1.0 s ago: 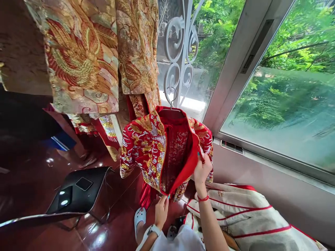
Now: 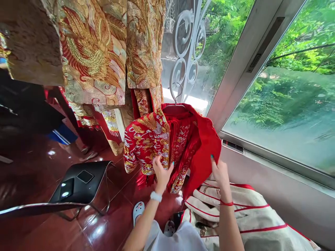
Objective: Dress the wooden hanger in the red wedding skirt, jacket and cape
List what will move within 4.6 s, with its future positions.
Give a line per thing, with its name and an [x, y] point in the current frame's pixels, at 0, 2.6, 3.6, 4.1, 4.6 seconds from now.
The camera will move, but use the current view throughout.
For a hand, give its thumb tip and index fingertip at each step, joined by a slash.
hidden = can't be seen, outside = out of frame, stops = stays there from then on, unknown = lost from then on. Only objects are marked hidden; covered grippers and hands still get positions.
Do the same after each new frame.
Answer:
red embroidered wedding jacket: [172, 148] [269, 220] [251, 203] stops
red drawstring skirt with embroidered panels: [181, 143] [181, 143] [168, 149] [163, 147] [164, 146]
left hand: [171, 162]/[163, 156] [146, 144]/[143, 142] [167, 160]/[169, 160] [167, 194]/[168, 183] [160, 167]/[164, 168]
right hand: [210, 156]/[208, 164] [276, 210]/[276, 212] [178, 132]/[178, 129] [168, 151]/[168, 147] unknown

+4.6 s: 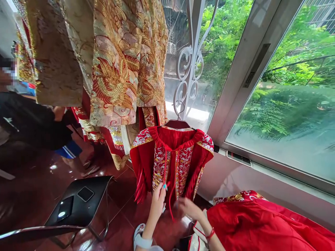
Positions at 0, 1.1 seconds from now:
red drawstring skirt with embroidered panels: [170, 162] [167, 171]
left hand: [166, 183]/[169, 184] [175, 151]/[176, 155]

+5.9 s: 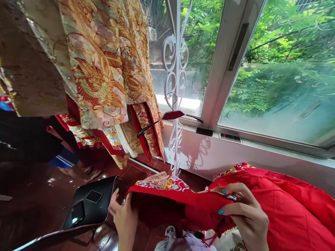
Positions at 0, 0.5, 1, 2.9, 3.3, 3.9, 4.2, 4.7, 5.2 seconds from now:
red drawstring skirt with embroidered panels: [175, 206] [176, 200] [169, 201] [168, 166] [166, 160] [164, 169] [167, 170] [168, 162] [173, 163]
left hand: [129, 203]/[131, 193] [140, 192]/[140, 173] [143, 196]/[146, 174] unknown
right hand: [226, 202]/[219, 214] [217, 192]/[209, 204] [201, 195]/[195, 209] [191, 133]/[193, 118] [189, 129]/[187, 120] [191, 127]/[192, 119] [186, 130]/[188, 123] [186, 130]/[186, 122] [206, 149]/[206, 146]

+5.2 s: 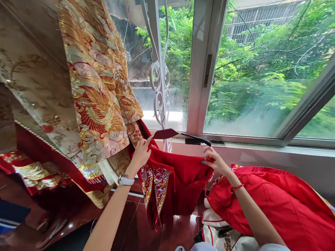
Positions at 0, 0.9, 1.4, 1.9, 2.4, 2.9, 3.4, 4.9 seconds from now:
red drawstring skirt with embroidered panels: [174, 181] [183, 174] [180, 171] [166, 171] [162, 166] [169, 165] [166, 166] [165, 166]
left hand: [150, 148]/[154, 135] [151, 147]/[158, 135] [149, 151]/[157, 137] [151, 149]/[151, 133] [148, 151]/[147, 137] [143, 162]/[138, 151] [147, 174]/[135, 172] [138, 164]/[130, 158]
right hand: [203, 159]/[203, 155] [213, 139]/[205, 137] [198, 127]/[188, 122] [184, 148]/[185, 132] [185, 143]/[186, 130] [188, 155]/[187, 146] [173, 163]/[169, 155] [201, 167]/[199, 169]

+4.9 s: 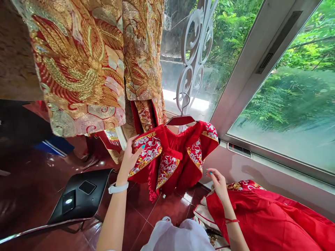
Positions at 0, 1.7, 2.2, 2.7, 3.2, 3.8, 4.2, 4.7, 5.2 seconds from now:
left hand: [143, 147]/[138, 137] [145, 142]/[136, 138] [144, 143]/[139, 139] [158, 162]/[155, 156] [178, 167]/[174, 162] [182, 169]/[180, 165] [181, 176]/[181, 171] unknown

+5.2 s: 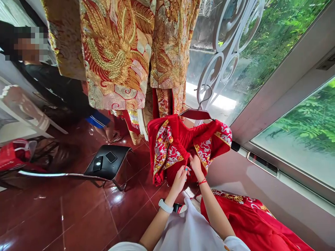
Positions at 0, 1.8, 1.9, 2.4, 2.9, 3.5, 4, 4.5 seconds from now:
left hand: [189, 169]/[188, 171] [191, 200]/[193, 208] [191, 199]/[194, 209] [190, 201]/[194, 211] [173, 186]/[180, 180] [179, 182]/[180, 183] [173, 178]/[175, 178] [182, 182]/[186, 178]
right hand: [188, 153]/[190, 158] [182, 164]/[182, 165] [182, 164]/[182, 166] [183, 163]/[183, 164] [178, 170]/[183, 175] [180, 182]/[184, 186] [186, 178]/[188, 182] [185, 180]/[187, 186]

